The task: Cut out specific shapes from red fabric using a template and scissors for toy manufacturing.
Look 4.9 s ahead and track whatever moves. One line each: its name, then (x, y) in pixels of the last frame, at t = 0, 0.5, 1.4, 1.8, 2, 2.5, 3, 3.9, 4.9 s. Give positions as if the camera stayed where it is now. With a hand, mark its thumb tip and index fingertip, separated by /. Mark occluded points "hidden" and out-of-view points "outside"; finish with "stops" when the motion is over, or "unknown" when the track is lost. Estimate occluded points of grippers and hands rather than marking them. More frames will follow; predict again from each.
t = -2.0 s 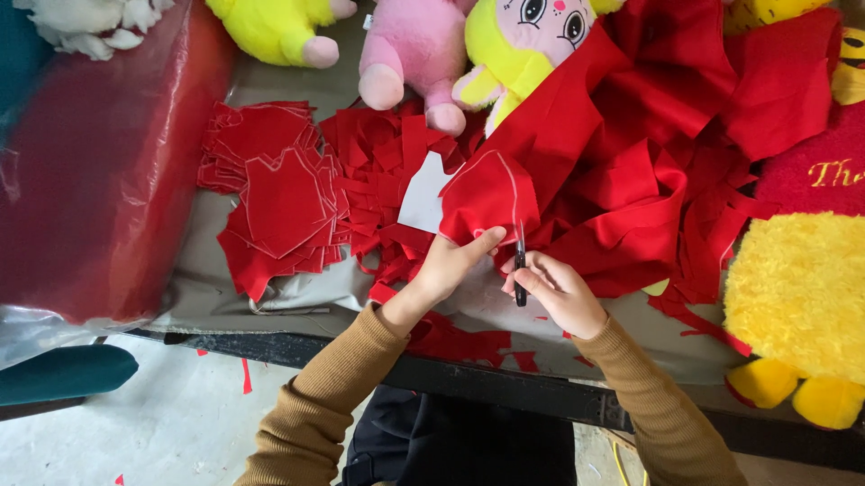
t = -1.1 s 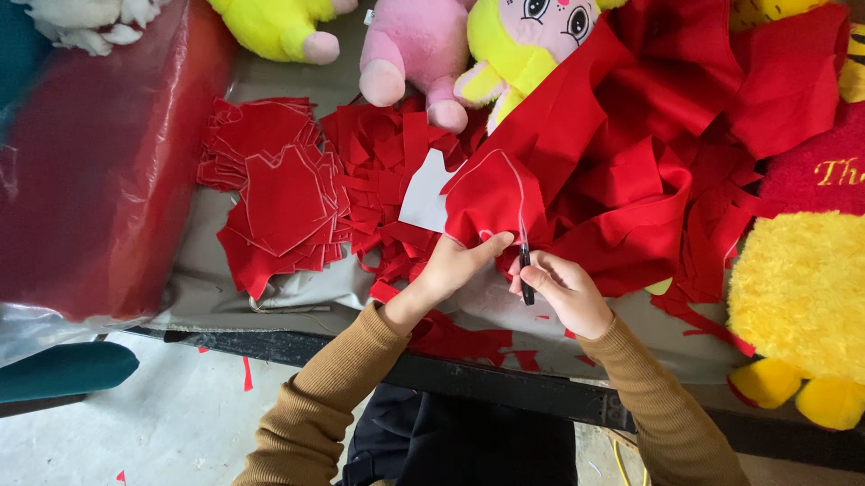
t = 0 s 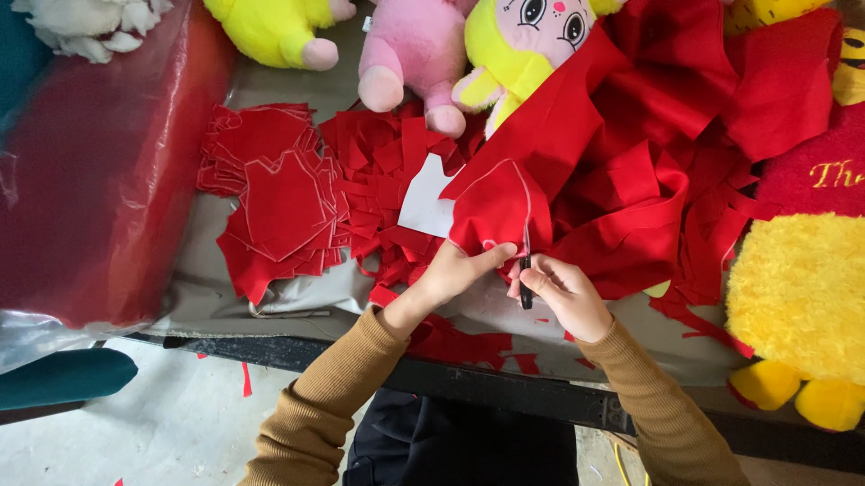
red fabric piece with white outline: (497, 209) (498, 211) (501, 214) (502, 213) (504, 215) (504, 217) (501, 215) (506, 217) (511, 222)
black-handled scissors: (526, 266) (527, 266) (532, 262) (534, 263) (536, 258) (539, 255) (536, 257) (541, 253) (549, 250)
left hand: (521, 248)/(514, 242) (516, 248)/(510, 245) (526, 259)/(524, 257) (532, 262)/(526, 262) (533, 268)/(528, 269) (532, 265)/(529, 271) (532, 263)/(530, 269) (532, 267)/(529, 267) (531, 269)/(537, 253)
right hand: (522, 269)/(513, 285) (524, 270)/(513, 286) (528, 263)/(519, 278) (520, 259)/(512, 272) (523, 257)/(517, 271) (524, 255)/(518, 267) (516, 260)/(512, 274) (524, 256)/(520, 271) (546, 255)/(538, 268)

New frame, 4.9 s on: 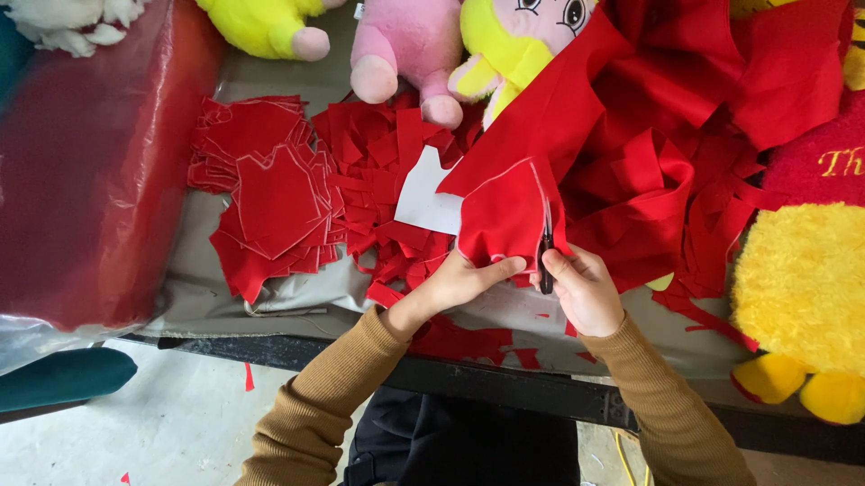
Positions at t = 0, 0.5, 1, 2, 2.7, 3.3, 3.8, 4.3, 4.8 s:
red fabric piece with white outline: (508, 216) (509, 219) (510, 221) (514, 228) (517, 236) (520, 243) (517, 237) (509, 216) (496, 201)
black-handled scissors: (547, 244) (550, 243) (549, 244) (558, 242) (563, 238) (571, 233) (583, 226) (564, 235) (594, 221)
left hand: (529, 264)/(535, 248) (523, 266)/(529, 250) (525, 269)/(531, 255) (519, 277)/(531, 260) (522, 283)/(533, 269) (510, 291)/(522, 279) (519, 286)/(535, 273) (527, 259)/(540, 241) (510, 240)/(515, 239)
right hand: (544, 249)/(536, 263) (548, 250)/(540, 262) (546, 250)/(539, 262) (558, 248)/(553, 264) (559, 243)/(556, 258) (568, 240)/(567, 253) (582, 231)/(574, 241) (566, 245)/(553, 249) (587, 231)/(572, 217)

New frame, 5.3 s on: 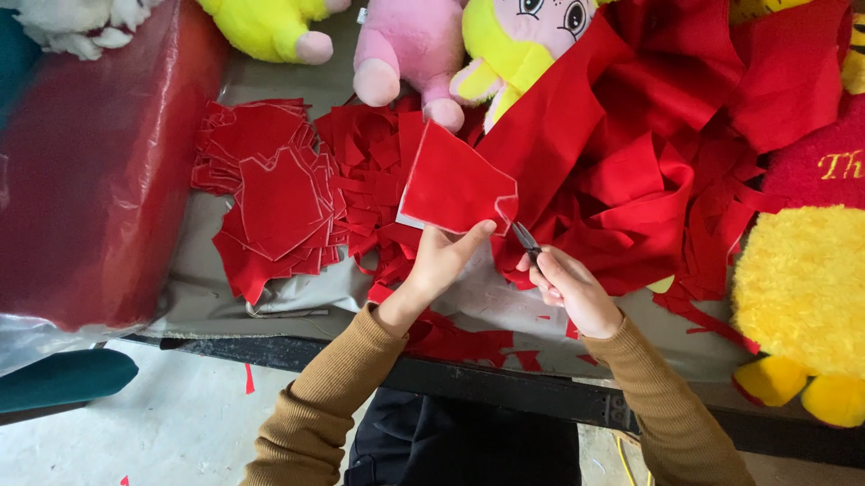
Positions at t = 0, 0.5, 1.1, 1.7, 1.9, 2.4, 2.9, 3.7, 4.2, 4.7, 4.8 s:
red fabric piece with white outline: (456, 185) (473, 200) (470, 200) (470, 201) (470, 201) (473, 202) (475, 205) (479, 208) (484, 213) (486, 216) (488, 218)
left hand: (483, 233)/(474, 209) (511, 242)/(503, 215) (515, 244)/(506, 217) (513, 243)/(506, 219) (512, 244)/(504, 220) (515, 244)/(507, 223) (521, 247)/(514, 225) (526, 252)/(517, 230) (531, 256)/(521, 237) (531, 258)/(520, 238) (535, 262)/(523, 242)
right hand: (543, 254)/(520, 267) (541, 259)/(529, 270) (538, 261)/(530, 274) stops

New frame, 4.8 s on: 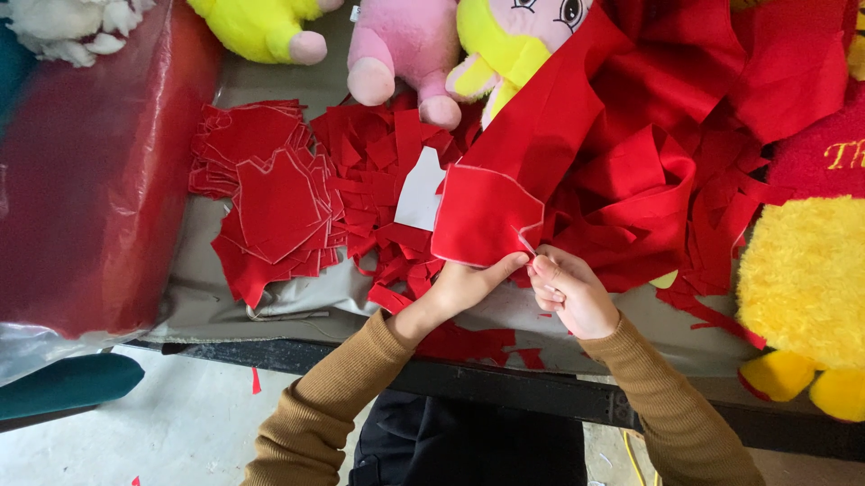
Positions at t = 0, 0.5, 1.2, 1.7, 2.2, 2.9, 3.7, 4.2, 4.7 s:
red fabric piece with white outline: (484, 216) (487, 221) (496, 212) (488, 232) (488, 236) (490, 235) (501, 241) (488, 266) (488, 272)
left hand: (531, 259)/(519, 239) (535, 257)/(521, 240) (447, 188)/(473, 172) (508, 235)/(509, 216) (517, 255)/(508, 227) (512, 259)/(506, 231) (502, 248)/(499, 238) (502, 255)/(497, 211) (504, 259)/(497, 213)
right hand: (534, 259)/(534, 275) (536, 259)/(539, 276) (542, 259)/(554, 276) (534, 265)/(541, 281) (533, 267)/(533, 280) (536, 264)/(537, 277) (535, 269)/(532, 283) (530, 273)/(525, 285) (526, 279)/(520, 286)

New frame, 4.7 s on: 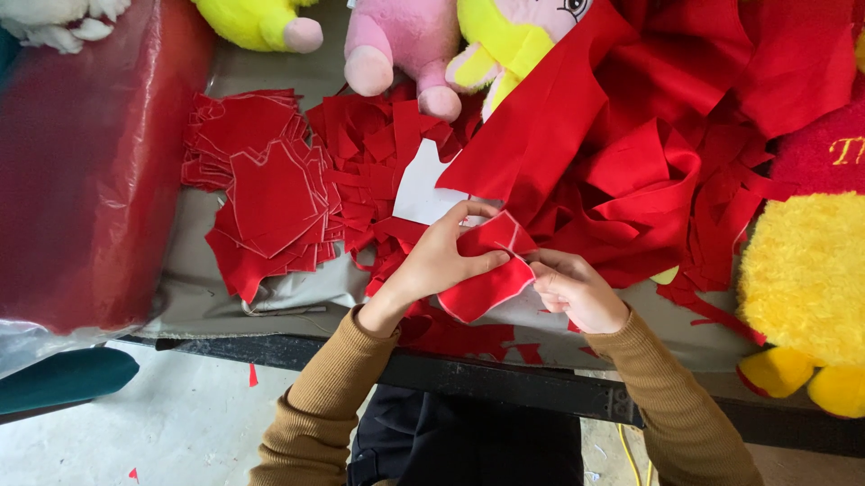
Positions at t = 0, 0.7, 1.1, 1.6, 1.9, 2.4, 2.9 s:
red fabric piece with white outline: (489, 266) (487, 270) (487, 271) (488, 271) (496, 267) (502, 263) (507, 264)
left hand: (506, 253)/(498, 206) (505, 261)/(501, 214) (504, 267)/(500, 218) (505, 263)/(501, 216) (514, 257)/(505, 220) (524, 252)/(507, 214) (526, 248)/(509, 213)
right hand: (527, 274)/(521, 280) (526, 280)/(520, 285) (530, 273)/(523, 284) (529, 275)/(522, 283) (534, 269)/(525, 278) (539, 263)/(534, 277) (539, 261)/(539, 275)

